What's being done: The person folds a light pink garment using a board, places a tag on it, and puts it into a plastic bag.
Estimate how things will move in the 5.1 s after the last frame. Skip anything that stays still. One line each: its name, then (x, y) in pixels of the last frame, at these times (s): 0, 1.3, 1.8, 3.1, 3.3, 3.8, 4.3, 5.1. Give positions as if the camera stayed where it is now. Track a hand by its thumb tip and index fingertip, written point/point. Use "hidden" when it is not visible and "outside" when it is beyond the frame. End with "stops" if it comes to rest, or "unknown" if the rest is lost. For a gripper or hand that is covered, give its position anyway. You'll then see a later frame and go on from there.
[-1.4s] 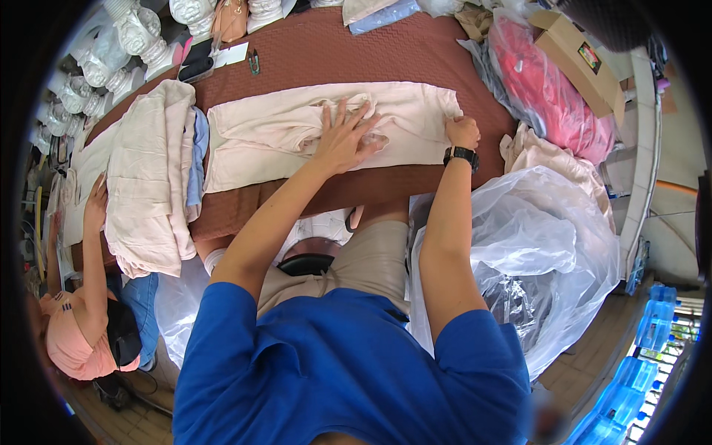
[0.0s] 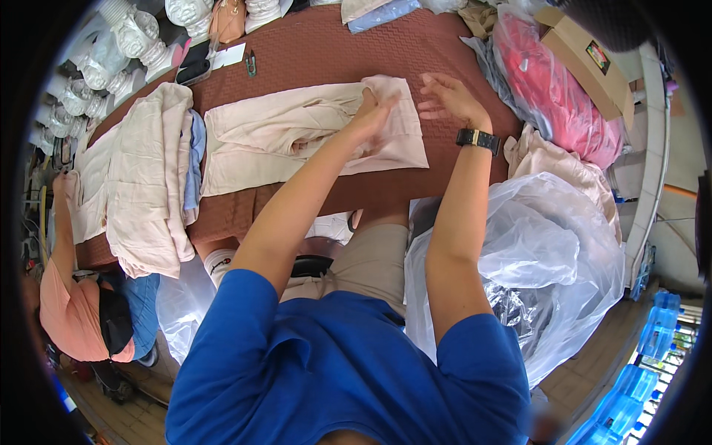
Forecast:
light pink garment: (311, 131) (305, 135) (310, 132) (304, 132) (295, 136) (290, 142) (272, 99) (275, 132)
left hand: (395, 91)/(370, 85) (419, 166)/(427, 153) (427, 157)/(432, 142) (267, 161)/(263, 158) (258, 174)/(254, 174) (254, 182)/(232, 180) (203, 106)/(193, 102) (225, 153)/(224, 137)
right hand: (423, 80)/(420, 81) (398, 96)/(412, 92) (405, 84)/(406, 81) (273, 96)/(270, 88) (258, 107)/(257, 100) (254, 110)/(255, 101) (266, 23)/(271, 16) (310, 116)/(305, 98)

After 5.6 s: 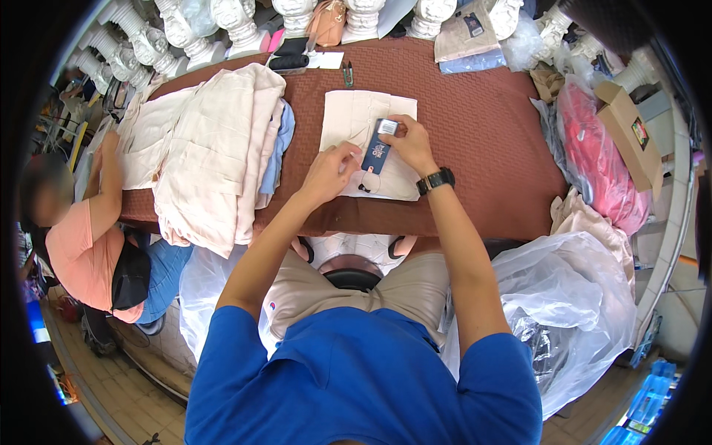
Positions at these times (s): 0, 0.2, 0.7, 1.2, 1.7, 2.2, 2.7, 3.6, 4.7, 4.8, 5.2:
navy blue hang tag: (379, 146) (378, 151) (380, 152) (383, 149) (352, 134) stops
left hand: (357, 166)/(357, 156) (357, 120)/(356, 112) (317, 165)/(315, 165) (353, 153)/(354, 138) (353, 155)/(339, 135) (352, 172)/(356, 161) (353, 202)/(354, 187) (319, 170)/(312, 167) (343, 108)/(338, 110) (342, 110)/(337, 111) (341, 100)/(331, 86)
right hand: (380, 141)/(389, 118) (383, 137)/(390, 119) (376, 147)/(383, 131) (383, 143)/(402, 123) (369, 106)/(375, 96) (413, 184)/(418, 175) (401, 199)/(405, 184) (413, 179)/(419, 182) (400, 142)/(419, 128) (400, 142)/(418, 129) (410, 117)/(423, 107)

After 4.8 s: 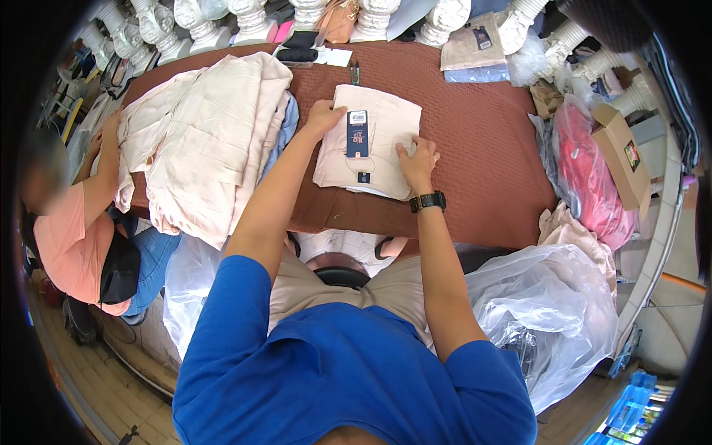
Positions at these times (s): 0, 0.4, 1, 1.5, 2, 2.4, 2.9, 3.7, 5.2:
clear plastic garment bag: (516, 345) (516, 345) (516, 345) (516, 345) (516, 345) (516, 345) (516, 345) (516, 345) (467, 16)
left hand: (347, 108)/(341, 109) (348, 99)/(339, 83) (376, 122)/(381, 99) (358, 191)/(371, 179) (366, 188)/(379, 166) (380, 190)/(393, 155) (381, 195)/(377, 163) (414, 206)/(424, 167) (337, 169)/(320, 161)
right hand: (401, 146)/(420, 135) (414, 122)/(427, 114) (394, 122)/(404, 102) (392, 197)/(387, 184) (395, 183)/(398, 159) (388, 173)/(401, 152) (338, 118)/(347, 98) (511, 355)/(528, 342) (460, 14)/(475, 9)

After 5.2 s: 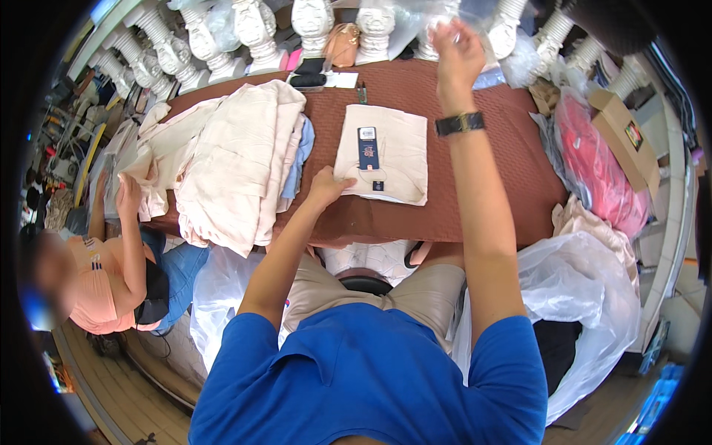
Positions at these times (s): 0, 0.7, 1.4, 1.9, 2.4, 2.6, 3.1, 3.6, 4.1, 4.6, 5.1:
light pink garment: (383, 154) (383, 157) (389, 172) (390, 176) (390, 176) (390, 176) (390, 176) (390, 176) (390, 176) (388, 175) (399, 171)
clear plastic garment bag: (445, 28) (395, 111) (390, 125) (393, 121) (385, 118) (385, 118) (387, 102) (391, 89) (412, 74) (407, 90) (402, 90)
left hand: (354, 182)/(338, 176) (351, 186)/(340, 179) (357, 198)/(344, 195) (413, 183)/(415, 164) (385, 174)/(402, 171) (373, 156)/(396, 147) (359, 119)/(377, 103) (358, 78)/(381, 64) (374, 111)/(402, 100) (370, 112)/(398, 102) (366, 120)/(393, 106)
right hand: (440, 27)/(454, 20) (418, 163)/(426, 158) (420, 198)/(426, 198) (445, 144)/(462, 137) (445, 159)/(447, 155) (422, 163)/(442, 158) (411, 154)/(439, 144) (413, 86)/(415, 83) (433, 110)/(443, 99) (410, 143)/(416, 140) (431, 147)/(438, 144)

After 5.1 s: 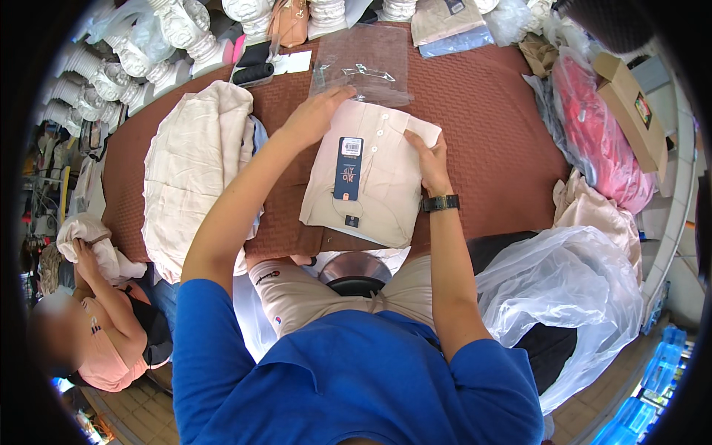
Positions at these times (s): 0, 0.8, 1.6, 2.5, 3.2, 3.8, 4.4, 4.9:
light pink garment: (370, 172) (362, 170) (364, 169) (361, 169) (363, 168) (359, 168) (361, 167) (360, 162)
clear plastic garment bag: (362, 67) (352, 80) (351, 80) (354, 81) (354, 82) (352, 85) (361, 89) (361, 89)
left hand: (324, 110)/(353, 88) (383, 124)/(397, 109) (388, 121)/(411, 105) (396, 128)/(419, 110) (395, 130)/(419, 115) (381, 138)/(404, 125) (318, 178)/(302, 154) (327, 196)/(321, 189)
right hand: (407, 132)/(415, 126) (410, 117)/(401, 108) (402, 119)/(399, 110) (407, 120)/(402, 113) (409, 122)/(408, 114) (400, 143)/(407, 138) (406, 162)/(423, 155) (397, 185)/(400, 181)

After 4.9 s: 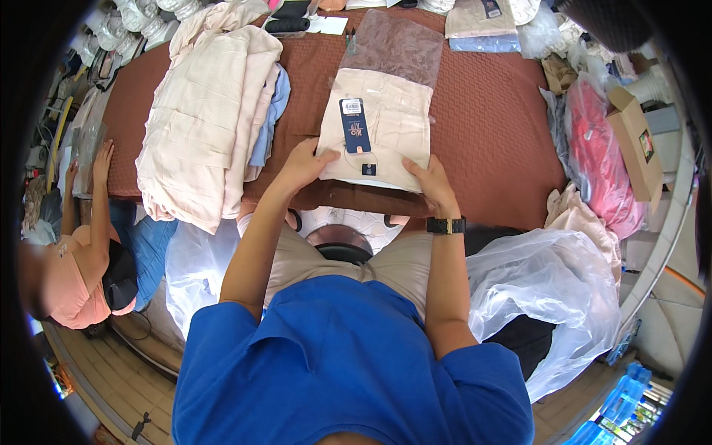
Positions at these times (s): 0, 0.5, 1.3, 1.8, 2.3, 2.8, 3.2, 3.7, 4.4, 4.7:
light pink garment: (376, 127) (374, 126) (370, 123) (369, 119) (373, 109) (381, 101) (386, 103) (389, 111) (385, 129) (380, 123)
clear plastic garment bag: (390, 61) (390, 61) (392, 63) (392, 62) (391, 71) (389, 85) (386, 101) (379, 125) (379, 138) (370, 141)
left hand: (336, 154)/(330, 147) (322, 131)/(341, 128) (369, 158)/(363, 137) (378, 160)/(365, 132) (380, 142)/(362, 111) (387, 139)/(366, 103) (389, 132)/(382, 115) (386, 132)/(367, 109) (369, 185)/(389, 158) (369, 172)/(365, 139)
right hand: (405, 157)/(407, 156) (402, 155)/(400, 154) (395, 122)/(402, 86) (389, 115)/(377, 94) (390, 133)/(374, 101) (388, 148)/(375, 119) (382, 172)/(366, 137) (363, 203)/(347, 166) (435, 149)/(432, 144) (417, 156)/(426, 136)

